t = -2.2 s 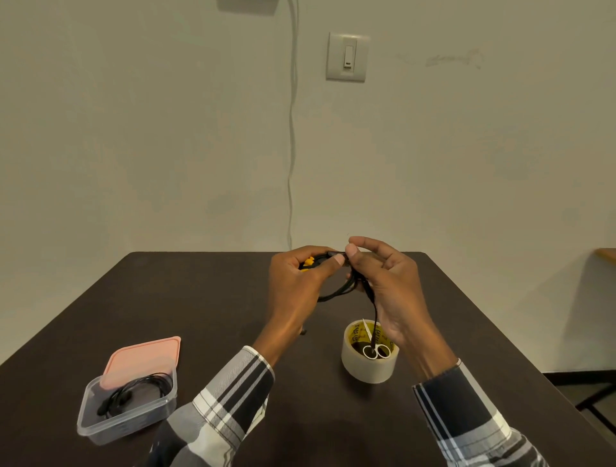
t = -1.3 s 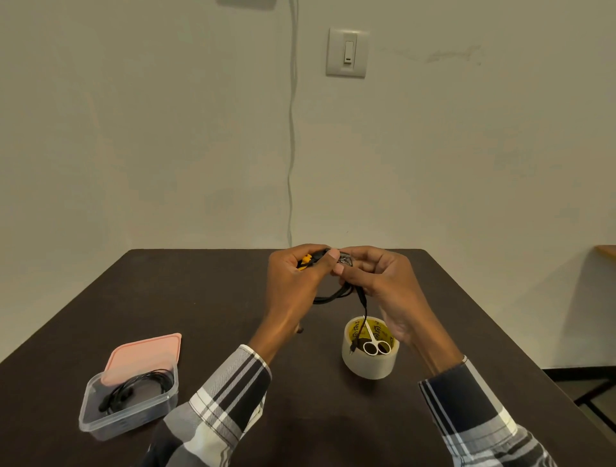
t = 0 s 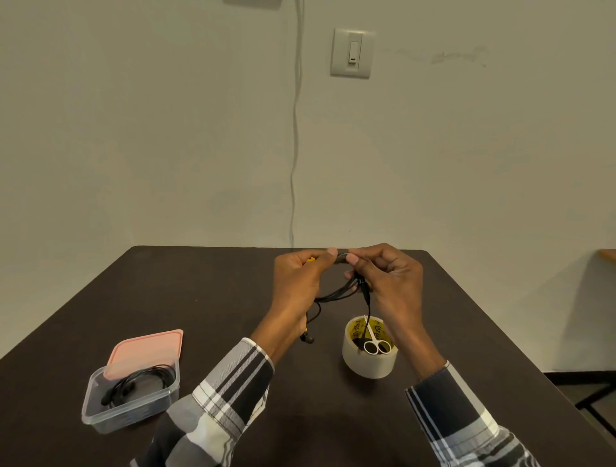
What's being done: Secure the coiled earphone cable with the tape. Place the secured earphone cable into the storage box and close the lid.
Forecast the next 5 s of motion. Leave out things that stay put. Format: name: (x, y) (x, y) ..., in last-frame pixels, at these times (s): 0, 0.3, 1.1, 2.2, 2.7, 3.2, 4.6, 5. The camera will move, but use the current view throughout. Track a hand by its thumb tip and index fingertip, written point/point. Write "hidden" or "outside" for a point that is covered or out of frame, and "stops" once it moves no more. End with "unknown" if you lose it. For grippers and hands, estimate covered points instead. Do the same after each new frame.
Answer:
black coiled earphones with yellow strap: (336, 278) (336, 283) (336, 294) (334, 298) (320, 290) (313, 309) (278, 358) (219, 325)
left hand: (333, 248)/(340, 255) (336, 252)/(344, 260) (346, 275)/(343, 273) (343, 281)/(345, 283) (321, 262)/(325, 264) (302, 288)/(306, 288) (263, 347)/(263, 341) (197, 313)/(198, 301)
right hand: (351, 255)/(352, 251) (349, 257)/(349, 261) (348, 273)/(344, 274) (348, 287)/(340, 286) (334, 268)/(328, 265) (321, 274)/(316, 276) (293, 341)/(293, 336) (241, 309)/(240, 302)

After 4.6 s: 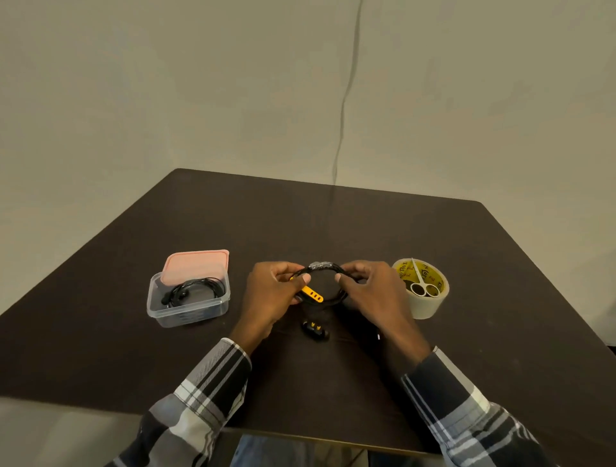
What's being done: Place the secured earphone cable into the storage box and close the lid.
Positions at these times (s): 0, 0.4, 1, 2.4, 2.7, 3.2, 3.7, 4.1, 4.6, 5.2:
black coiled earphones with yellow strap: (321, 287) (272, 247) (182, 223) (212, 290) (215, 291) (216, 294) (215, 294) (208, 292) stops
pink plastic lid: (195, 267) (195, 267) (195, 267) (195, 267) (195, 267) (195, 267) (195, 267) (195, 267) (201, 265) (184, 230)
left hand: (306, 274)/(307, 269) (250, 231)/(251, 220) (151, 206)/(145, 194) (190, 286)/(180, 272) (200, 278)/(188, 297) (193, 292)/(191, 286) (190, 299)/(201, 284) (189, 293)/(182, 269) (162, 274)/(166, 271) (148, 243)/(143, 227)
right hand: (337, 273)/(337, 269) (292, 233)/(291, 227) (196, 206)/(193, 207) (225, 269)/(219, 264) (220, 276)/(217, 271) (217, 285)/(223, 269) (225, 280)/(229, 284) (219, 265)/(227, 256) (227, 245)/(231, 259) (218, 200)/(216, 218)

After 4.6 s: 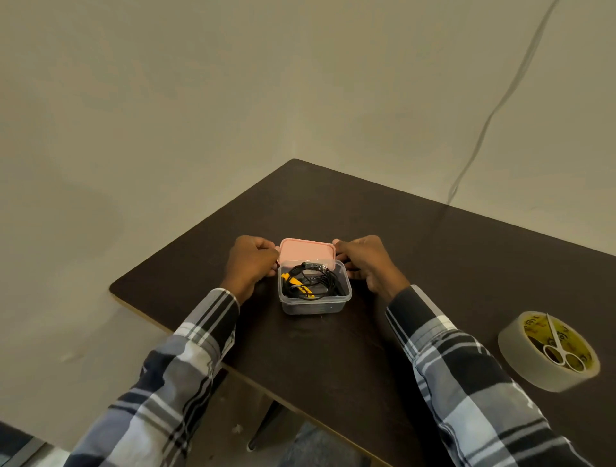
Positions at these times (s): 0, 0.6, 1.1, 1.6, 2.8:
pink plastic lid: (307, 254) (307, 219) (317, 254) (317, 282) (315, 278)
left hand: (274, 253)/(277, 251) (276, 223)/(275, 208) (276, 249)/(277, 240) (281, 281)/(276, 267) (280, 264)/(277, 254)
right hand: (335, 242)/(334, 256) (345, 198)/(337, 215) (345, 253)/(346, 242) (344, 282)/(351, 275) (339, 257)/(337, 265)

